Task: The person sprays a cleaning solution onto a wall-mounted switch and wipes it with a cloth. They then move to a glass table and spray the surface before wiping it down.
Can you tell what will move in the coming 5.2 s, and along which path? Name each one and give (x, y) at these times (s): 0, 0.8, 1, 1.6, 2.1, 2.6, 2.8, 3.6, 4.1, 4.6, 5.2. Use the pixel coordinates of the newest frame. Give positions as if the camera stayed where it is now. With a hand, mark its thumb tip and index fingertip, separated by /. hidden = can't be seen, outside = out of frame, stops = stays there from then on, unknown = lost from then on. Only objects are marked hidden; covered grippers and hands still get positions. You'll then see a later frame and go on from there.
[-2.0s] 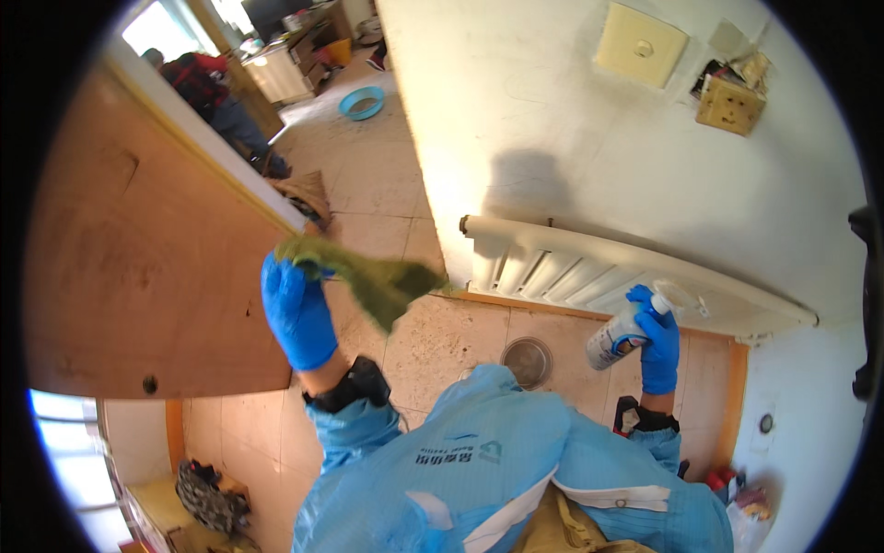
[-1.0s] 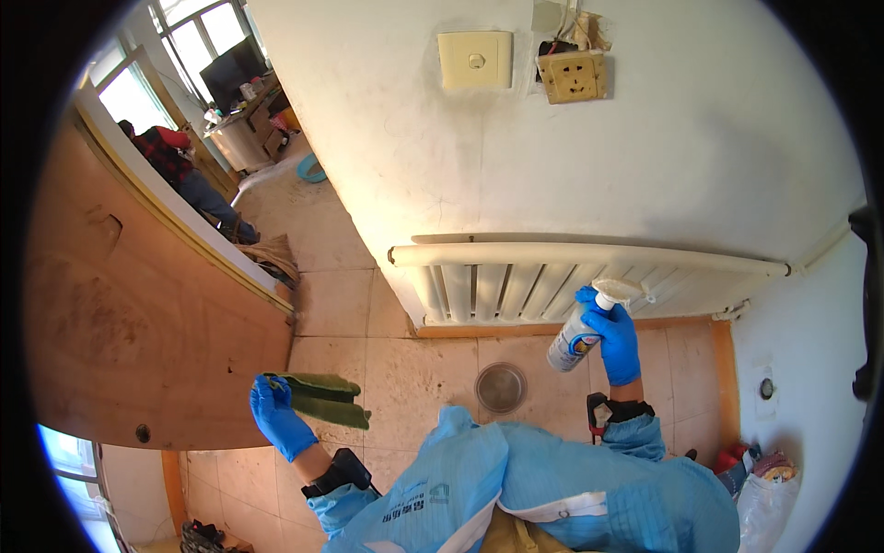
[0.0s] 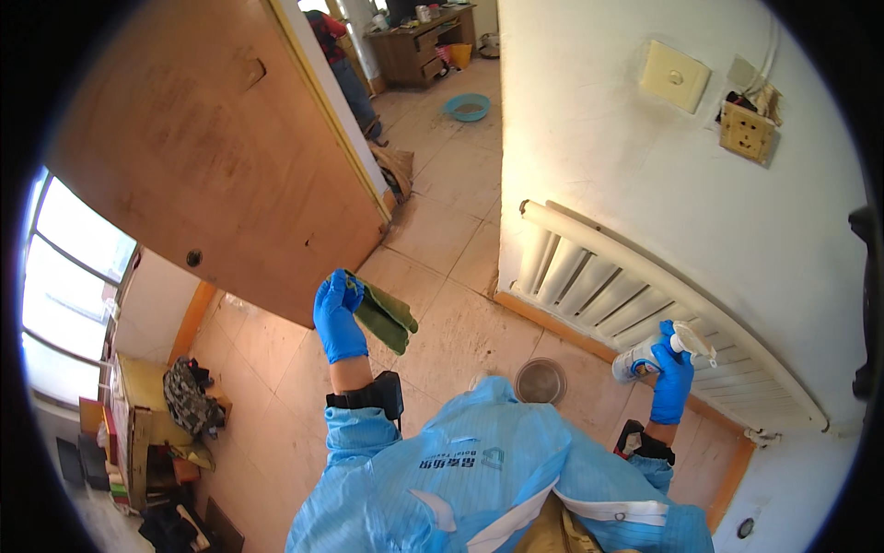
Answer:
green cleaning cloth: (383, 314) (340, 347) (335, 339) (276, 298) (301, 250) (349, 147) (381, 128) (454, 81) (513, 62) (638, 79) (691, 117)
white trigger spray bottle: (645, 358) (590, 324) (575, 310) (458, 244) (436, 152) (473, 132) (499, 137) (539, 98) (592, 90) (644, 124) (729, 173)
left hand: (333, 277)/(341, 275) (299, 321)/(304, 320) (287, 312)/(292, 310) (254, 297)/(260, 296) (265, 231)/(269, 229) (329, 137)/(335, 141) (370, 105)/(374, 109) (441, 61)/(443, 64) (522, 49)/(522, 52) (629, 70)/(628, 72) (697, 110)/(694, 111)
right hand: (661, 349)/(669, 326) (601, 310)/(604, 292) (582, 298)/(586, 279) (452, 234)/(465, 220) (430, 143)/(439, 136) (466, 126)/(478, 127) (494, 131)/(505, 132) (544, 92)/(554, 96) (594, 86)/(604, 93) (651, 122)/(661, 134) (737, 172)/(743, 184)

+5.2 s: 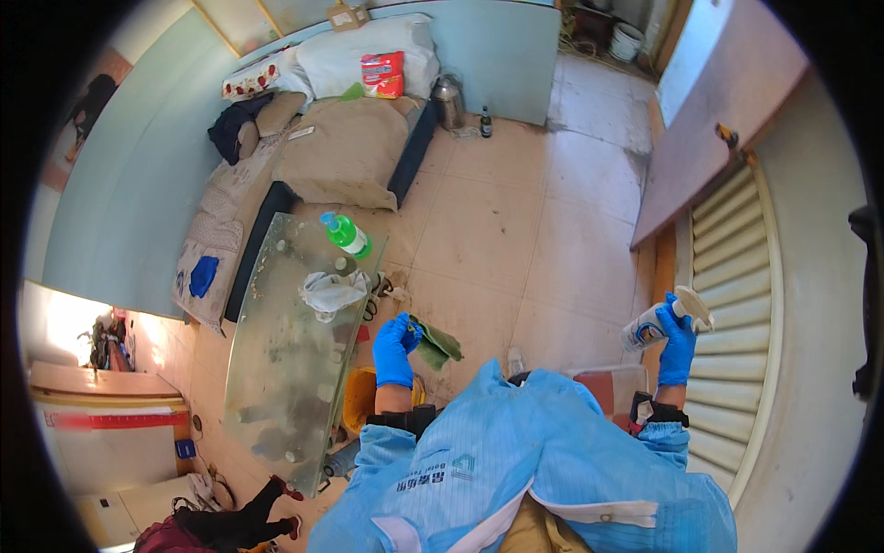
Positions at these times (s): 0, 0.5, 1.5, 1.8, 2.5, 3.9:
green cleaning cloth: (435, 343) (395, 194) (284, 140) (255, 164) (225, 230) (214, 232)
white trigger spray bottle: (652, 326) (579, 180) (403, 56) (365, 73) (296, 104) (216, 169)
left hand: (398, 314)/(404, 323) (377, 182)/(384, 190) (272, 143)/(277, 145) (230, 178)/(234, 181) (212, 250)/(217, 248) (199, 241)/(201, 245)
right hand: (662, 313)/(671, 297) (585, 161)/(589, 152) (397, 45)/(396, 43) (356, 63)/(355, 64) (287, 101)/(284, 101) (210, 168)/(210, 172)

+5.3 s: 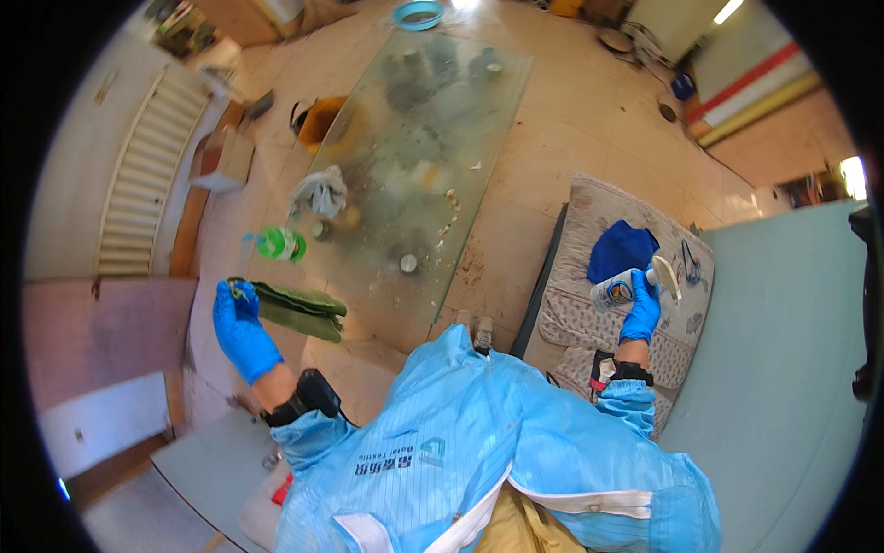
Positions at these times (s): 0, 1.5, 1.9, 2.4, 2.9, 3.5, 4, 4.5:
green cleaning cloth: (296, 310) (349, 305) (370, 291) (350, 293) (385, 316) (320, 398) (328, 438) (304, 364)
white trigger spray bottle: (622, 286) (484, 105) (461, 93) (468, 105) stops
left hand: (221, 289)/(231, 283) (299, 351)/(307, 346) (316, 358)/(325, 353) (321, 354)/(330, 350) (344, 384)/(350, 380) (315, 433)/(320, 430) (322, 479)/(329, 477) (326, 465)/(322, 460)
right hand: (635, 275)/(646, 270) (485, 110)/(485, 105) (458, 105)/(458, 95) (466, 116)/(469, 106) (484, 135)/(495, 122) (435, 194)/(427, 193) (345, 415)/(325, 410) (287, 347)/(279, 360)

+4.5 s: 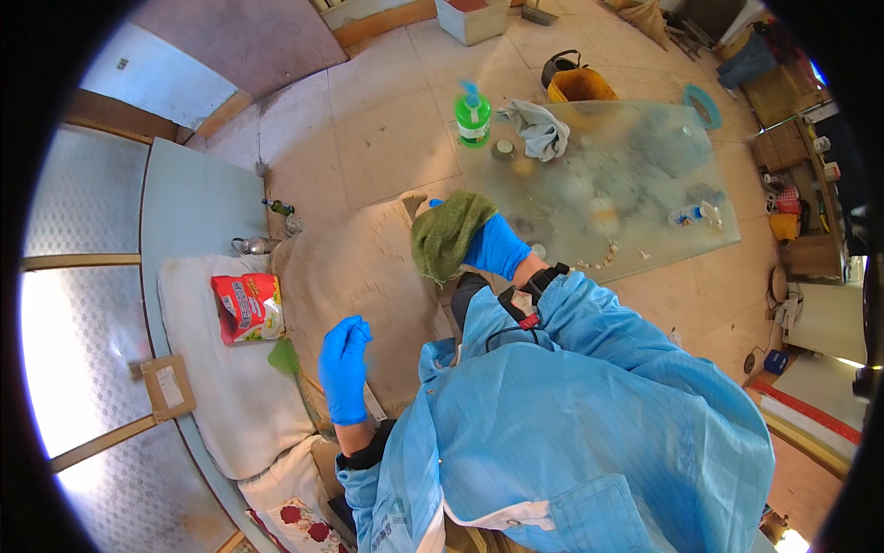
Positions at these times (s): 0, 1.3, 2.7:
green cleaning cloth: (447, 234) (403, 66) (447, 59)
crumpled grey-white rag: (539, 130) (539, 130) (499, 313)
left hand: (359, 328)/(356, 319) (401, 58)/(404, 59) (449, 47)/(453, 47)
right hand: (455, 206)/(427, 203) (554, 121)/(578, 123) (503, 315)/(502, 320)

